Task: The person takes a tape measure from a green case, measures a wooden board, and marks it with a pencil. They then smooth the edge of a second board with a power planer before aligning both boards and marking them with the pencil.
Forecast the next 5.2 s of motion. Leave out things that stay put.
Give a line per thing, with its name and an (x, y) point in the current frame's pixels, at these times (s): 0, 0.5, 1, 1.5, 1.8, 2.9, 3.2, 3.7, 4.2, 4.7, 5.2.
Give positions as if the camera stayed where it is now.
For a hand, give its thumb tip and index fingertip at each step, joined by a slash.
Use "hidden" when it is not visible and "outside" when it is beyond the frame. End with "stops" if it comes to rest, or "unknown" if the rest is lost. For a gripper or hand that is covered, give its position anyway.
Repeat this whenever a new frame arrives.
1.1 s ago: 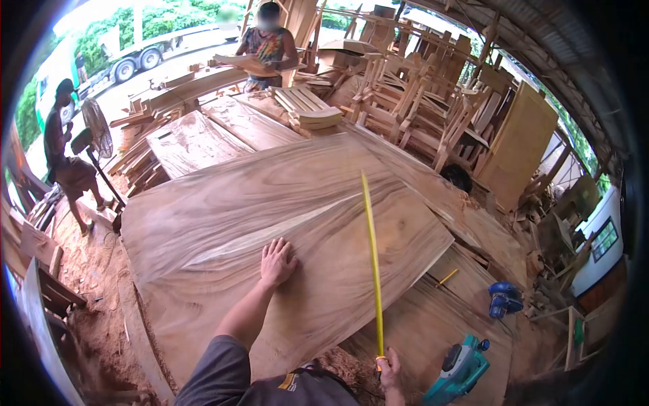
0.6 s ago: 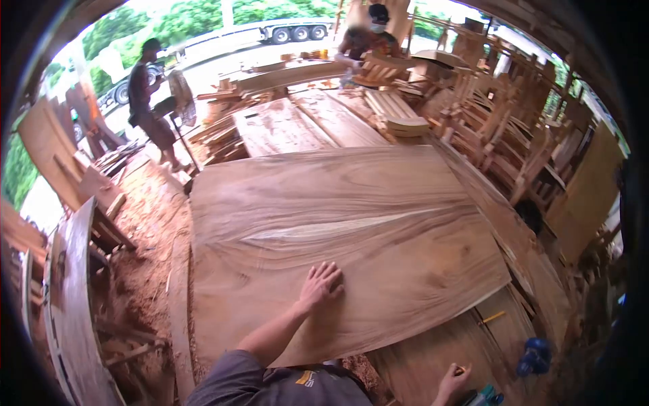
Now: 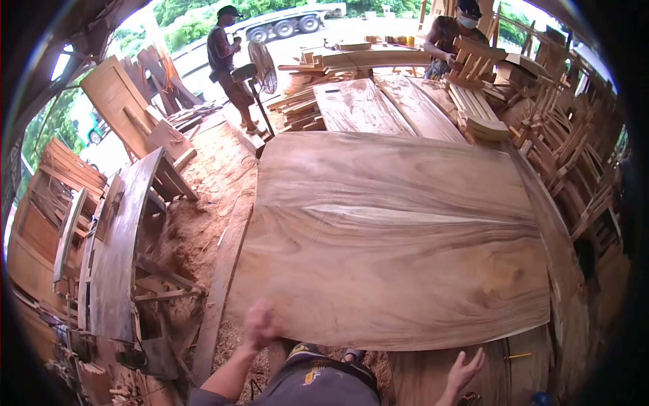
wide wooden board with a dark knot: (390, 284) (383, 294) (397, 296) (415, 284) (416, 289) (383, 301) (381, 301) (382, 307) stops
yellow pencil: (518, 355) (518, 355) (518, 355) (518, 355) (518, 355) (518, 355) (518, 355) (532, 361) (544, 345) (496, 245) (429, 218)
left hand: (277, 319)/(269, 303) (235, 288)/(237, 291) (236, 290)/(238, 292) (244, 322)/(236, 317) (300, 328)/(313, 326) (280, 345)/(290, 348) (289, 367)/(288, 366) (325, 332)/(317, 317) (368, 321)/(361, 305) (395, 273)/(390, 255) (388, 251)/(380, 230)
right hand: (463, 355)/(482, 350) (419, 369)/(440, 362) (474, 377)/(484, 376) (515, 353)/(517, 354) (522, 362)/(525, 361) (485, 333)/(499, 328) (516, 358)/(522, 360) (525, 361)/(530, 363) (540, 351)/(542, 349) (497, 255)/(493, 252) (426, 224)/(426, 225)

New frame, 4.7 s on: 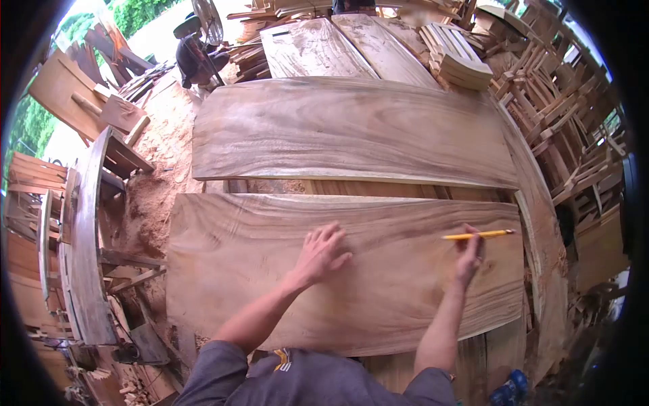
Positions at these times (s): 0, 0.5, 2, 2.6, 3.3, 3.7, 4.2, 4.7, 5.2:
yellow pencil: (479, 234) (390, 193) (392, 181) (389, 170) (388, 166) (392, 169) (396, 169) (485, 239) (506, 335)
left hand: (348, 255)/(343, 231) (340, 227)/(329, 200) stops
right hand: (477, 235)/(472, 230) (387, 192)/(388, 193) (381, 177)/(380, 172) (375, 166)/(375, 166) (374, 168)/(374, 168) (377, 168)/(376, 169) (382, 166)/(380, 168) (479, 247)/(484, 248) (504, 341)/(504, 340)

